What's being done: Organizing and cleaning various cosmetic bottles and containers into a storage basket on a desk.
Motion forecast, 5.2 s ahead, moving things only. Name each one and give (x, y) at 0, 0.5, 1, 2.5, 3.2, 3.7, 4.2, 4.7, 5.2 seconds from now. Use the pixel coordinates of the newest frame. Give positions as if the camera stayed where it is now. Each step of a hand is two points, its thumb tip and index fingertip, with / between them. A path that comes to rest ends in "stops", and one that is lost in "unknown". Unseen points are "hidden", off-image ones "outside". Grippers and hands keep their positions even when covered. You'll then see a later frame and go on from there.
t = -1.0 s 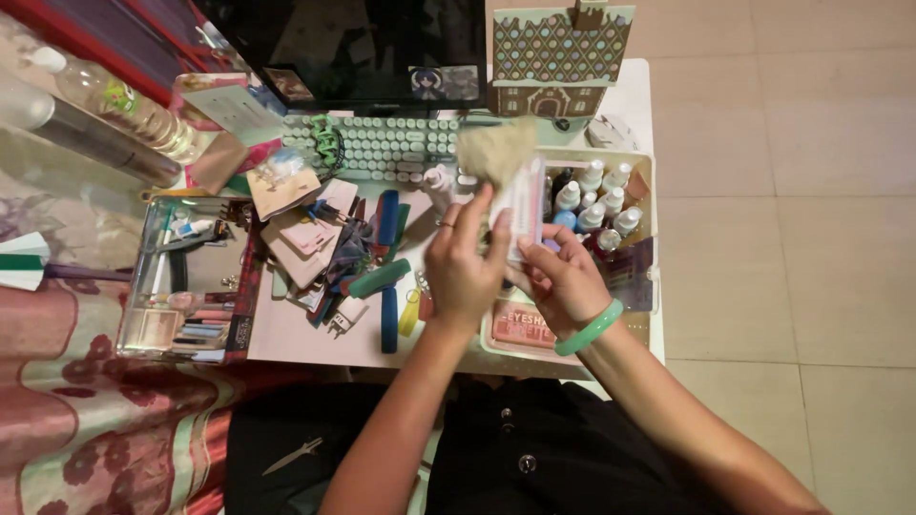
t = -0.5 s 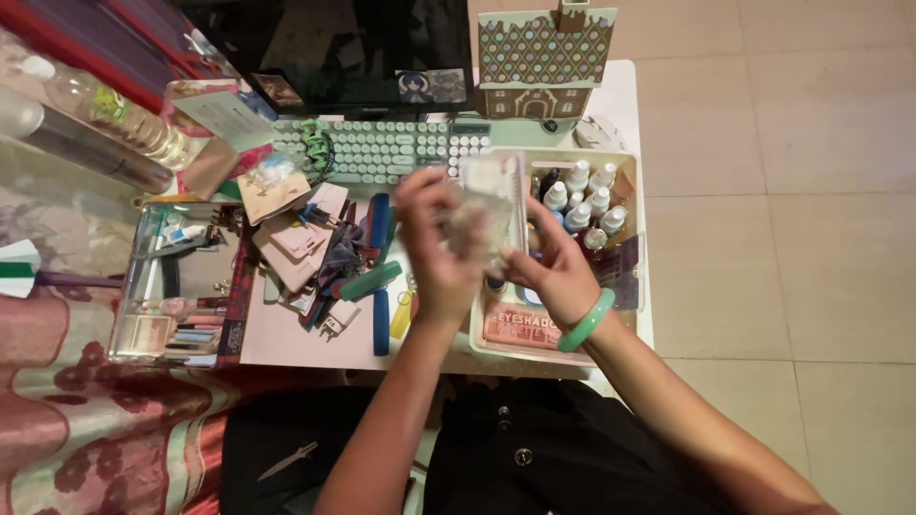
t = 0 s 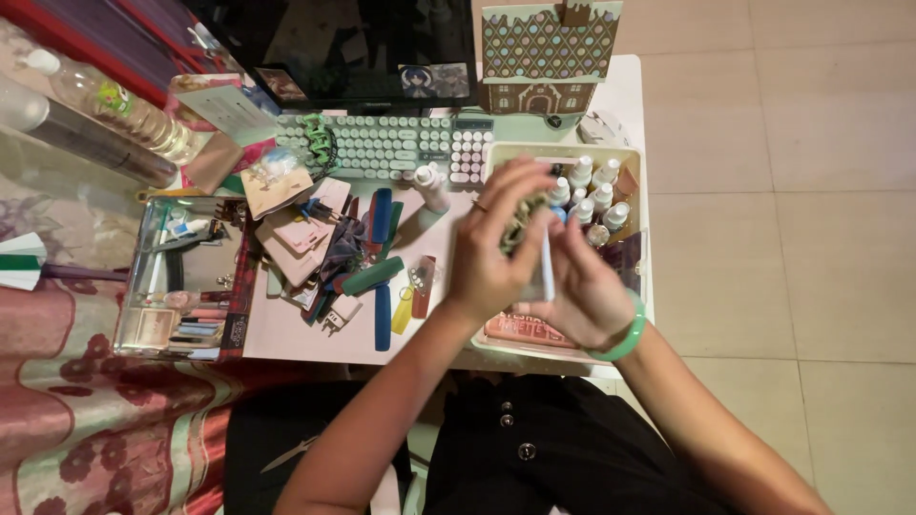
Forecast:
beige cleaning cloth: (521, 222) (552, 248) (582, 272) (419, 300) (229, 366) (208, 433) (182, 416) hidden hidden
flat clear pink-white cosmetic case: (541, 260) (558, 206) (567, 184) (515, 329) stops
small peach eyeshadow palette: (147, 329) (147, 329) (147, 329) (147, 329) (147, 329) (147, 329) (151, 351) (207, 308) (303, 234)
left hand: (551, 217)/(556, 184) (598, 263)/(589, 218) (571, 239)/(599, 214) (415, 256)/(413, 250) (198, 382)/(200, 369) (182, 457)/(183, 445) (155, 443)/(156, 429) (201, 266)/(184, 255) (217, 196)/(232, 185)
right hand: (576, 218)/(520, 220) (582, 212)/(528, 206) (595, 175)/(523, 173) (551, 320)/(555, 296) (245, 325)/(230, 318) (206, 352)/(203, 342) (179, 338)/(178, 326) (237, 279)/(222, 272) (354, 233)/(342, 216)

